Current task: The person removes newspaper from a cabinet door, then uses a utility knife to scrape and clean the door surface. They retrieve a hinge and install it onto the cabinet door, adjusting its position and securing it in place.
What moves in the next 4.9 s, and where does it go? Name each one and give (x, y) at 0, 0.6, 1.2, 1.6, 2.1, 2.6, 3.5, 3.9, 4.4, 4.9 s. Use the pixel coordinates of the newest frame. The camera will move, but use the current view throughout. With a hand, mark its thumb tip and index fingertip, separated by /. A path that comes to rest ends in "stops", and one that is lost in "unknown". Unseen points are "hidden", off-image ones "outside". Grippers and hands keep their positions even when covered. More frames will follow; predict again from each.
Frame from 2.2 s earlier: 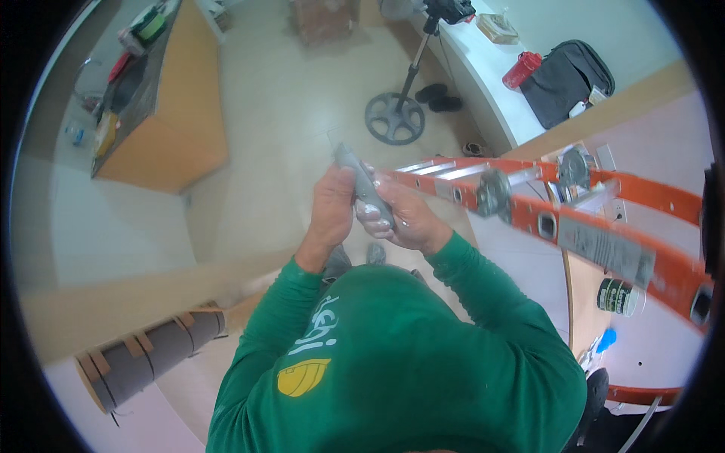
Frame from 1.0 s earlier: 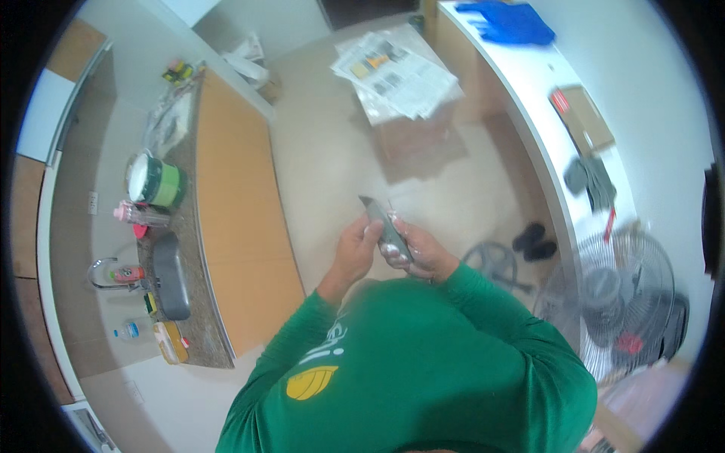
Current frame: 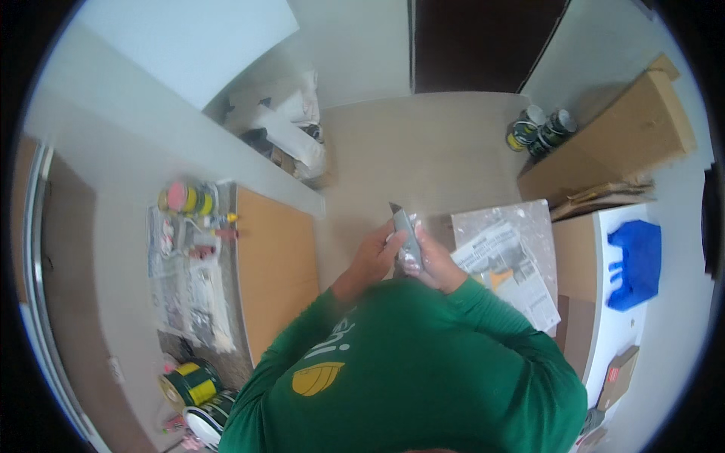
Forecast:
grey utility knife: (406, 236) (386, 46) (322, 14) (249, 10) (229, 20) (261, 16) (174, 51) (179, 56) stops
crumpled clear plastic film: (409, 260) (387, 60) (332, 18) hidden hidden hidden (240, 31) (243, 31) (241, 25) (238, 25)
white hinged cabinet door: (187, 45) (184, 29) (200, 6) outside outside stops
left hand: (401, 231)/(408, 217) (278, 61)/(291, 53) (254, 80)/(261, 56) (242, 87)/(237, 74) (228, 51)/(220, 56) (230, 31)/(228, 25) (186, 51)/(187, 57) (190, 56)/(193, 61) stops
right hand: (420, 217)/(398, 233) (385, 47)/(380, 55) (323, 13)/(322, 19) (247, 18)/(245, 13) (228, 21)/(229, 20) (255, 18)/(259, 24) (236, 27)/(236, 31) (237, 29)/(238, 31) (242, 21)/(240, 24) (236, 18)/(234, 23)

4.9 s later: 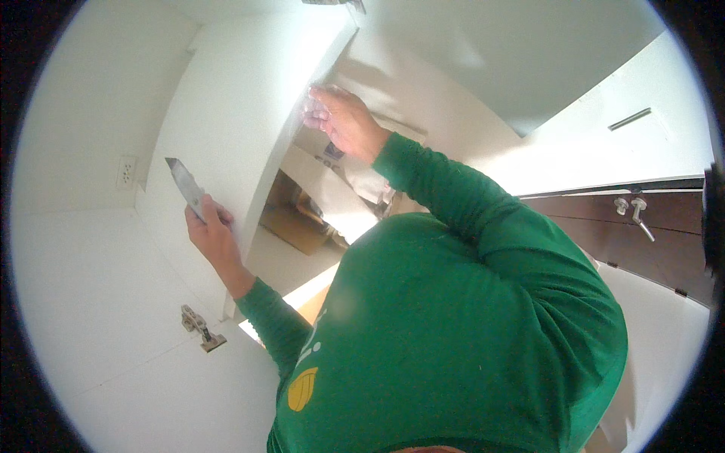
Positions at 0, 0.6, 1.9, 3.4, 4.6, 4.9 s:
grey utility knife: (187, 188) (188, 189) (197, 181) (293, 270) (401, 354) (422, 386)
crumpled clear plastic film: (314, 108) (347, 130) (382, 85) (353, 280) (422, 341) (435, 373)
left hand: (207, 197)/(211, 200) (206, 199)/(212, 202) (213, 194)/(218, 199) (300, 281)/(287, 272) (408, 355)/(413, 344) (428, 382)/(429, 376)
right hand: (313, 90)/(309, 92) (359, 111)/(355, 118) (377, 90)/(380, 89) (348, 286)/(348, 279) (430, 343)/(415, 341) (435, 381)/(433, 373)

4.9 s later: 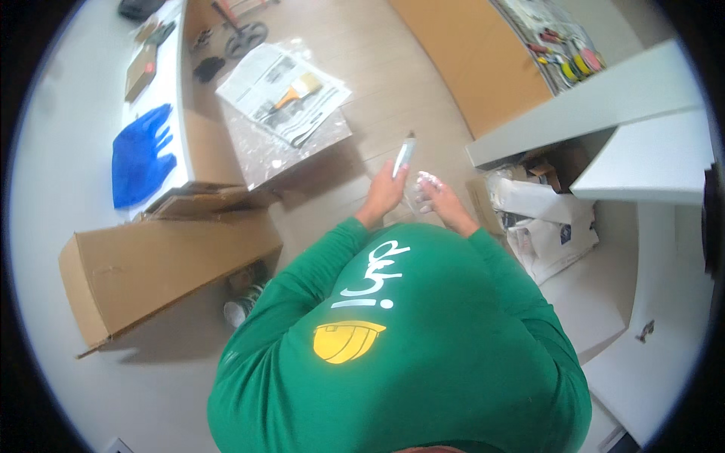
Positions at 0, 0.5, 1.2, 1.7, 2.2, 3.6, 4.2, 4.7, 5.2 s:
grey utility knife: (403, 156) (411, 149) (482, 43) (539, 50) (547, 73) (475, 302) (569, 282) (641, 190) (631, 131)
crumpled clear plastic film: (425, 189) (404, 177) (460, 53) (535, 28) (573, 39) hidden hidden hidden hidden
white hinged cabinet door: (648, 159) (648, 159) (648, 159) (648, 159) (648, 159) (655, 155) (629, 48) (593, 31) (618, 49)
left hand: (410, 169)/(403, 170) (400, 180)/(399, 166) (460, 44)/(464, 50) (534, 19)/(538, 24) (574, 28)/(571, 32) (604, 209)/(599, 234) (587, 129)/(598, 164) (592, 119)/(595, 128) (601, 135)/(597, 137)
right hand: (421, 184)/(417, 183) (414, 143)/(405, 147) (481, 40)/(475, 50) (536, 48)/(534, 58) (541, 67)/(542, 77) (475, 304)/(468, 296) (567, 283)/(560, 281) (643, 199)/(640, 192) (634, 143)/(634, 130)

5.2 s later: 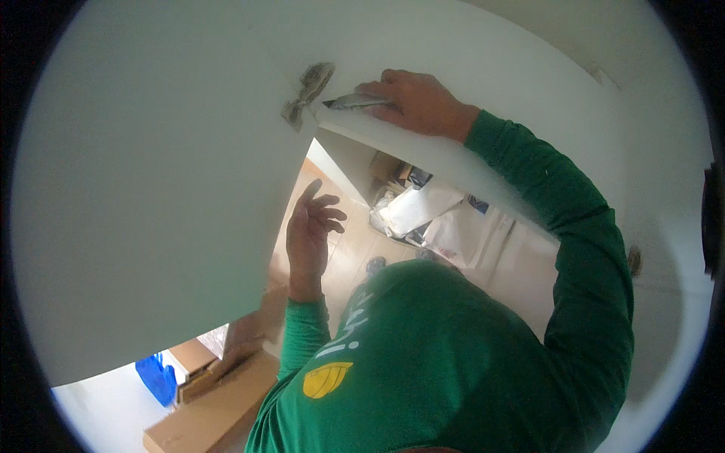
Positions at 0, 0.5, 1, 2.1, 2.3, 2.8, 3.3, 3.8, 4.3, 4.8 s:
grey utility knife: (357, 102) (340, 99) (340, 101) (335, 113) (343, 106) (337, 116) (337, 114) (342, 112) (340, 116) (356, 95)
white hinged cabinet door: (153, 187) (160, 212) (159, 226) (160, 273) (158, 273) (162, 276) (167, 280) (166, 269) (171, 272) (160, 254)
left hand: (294, 205)/(319, 183) (311, 208)/(317, 188) (309, 216)/(309, 196) (327, 190)/(334, 170) (325, 191)/(332, 171) (324, 198)/(329, 176) (324, 199)/(330, 176) (327, 198)/(331, 176) (327, 199)/(329, 178) (335, 172)/(315, 147)
right hand: (374, 110)/(366, 88) (355, 100)/(350, 87) (354, 98)/(352, 91) (346, 125)/(339, 102) (348, 119)/(341, 96) (349, 124)/(337, 98) (350, 124)/(338, 99) (351, 125)/(340, 97) (352, 126)/(339, 98) (368, 109)/(355, 84)

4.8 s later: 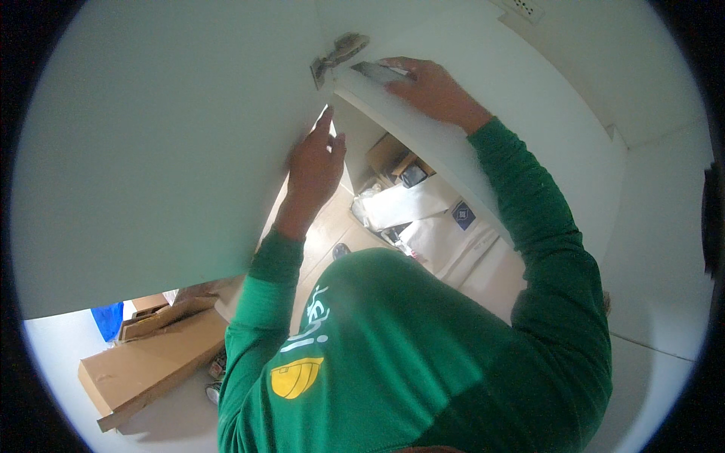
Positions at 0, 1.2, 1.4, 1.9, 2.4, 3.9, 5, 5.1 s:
grey utility knife: (381, 72) (351, 77) (351, 78) (353, 78) (359, 67) (384, 37) (377, 23) (380, 19)
left hand: (339, 136)/(328, 108) (336, 124)/(333, 88) (338, 125)/(336, 90) (339, 125)/(338, 89) (336, 120)/(326, 84) (305, 82)/(298, 81) (273, 89)/(269, 84) (274, 86)/(269, 81)
right hand: (388, 87)/(383, 64) (370, 78)/(353, 69) (369, 80)/(351, 70) (374, 79)/(356, 72) (374, 71)/(362, 58) (403, 47)/(381, 28) (387, 18)/(367, 22) (390, 17)/(369, 18)

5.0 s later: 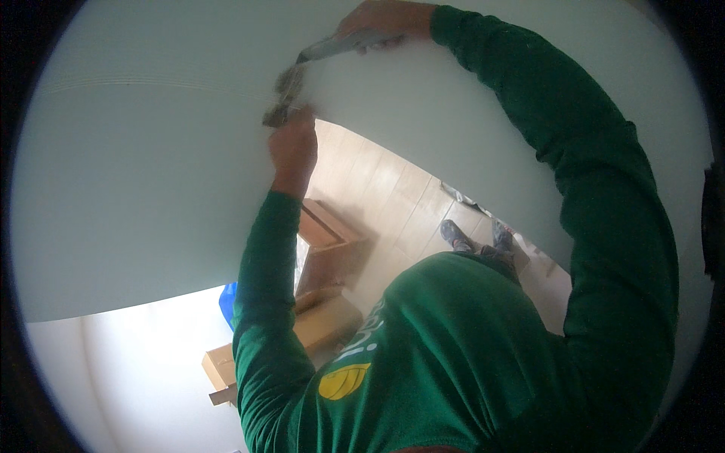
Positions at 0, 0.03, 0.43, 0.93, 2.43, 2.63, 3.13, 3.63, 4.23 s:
grey utility knife: (346, 44) (345, 41) (341, 42) (344, 44) (331, 81) (334, 78) (338, 75) (338, 80) (341, 82)
white hinged cabinet door: (136, 193) (136, 193) (136, 193) (136, 193) (136, 193) (136, 193) (136, 193) (136, 193) (169, 176)
left hand: (309, 119)/(306, 116) (309, 116)/(304, 114) (302, 114)/(296, 116) (314, 119)/(305, 118) (335, 142)/(331, 134) (339, 139)/(334, 131) (340, 135)/(335, 128) (337, 134)/(330, 127) (333, 138)/(326, 132)
right hand: (346, 39)/(341, 45) (346, 38)/(339, 43) (341, 35)/(330, 43) (342, 30)/(337, 42) (341, 76)/(327, 66) (349, 73)/(333, 64) (354, 70)/(337, 60) (354, 71)/(338, 63) (358, 73)/(345, 64)

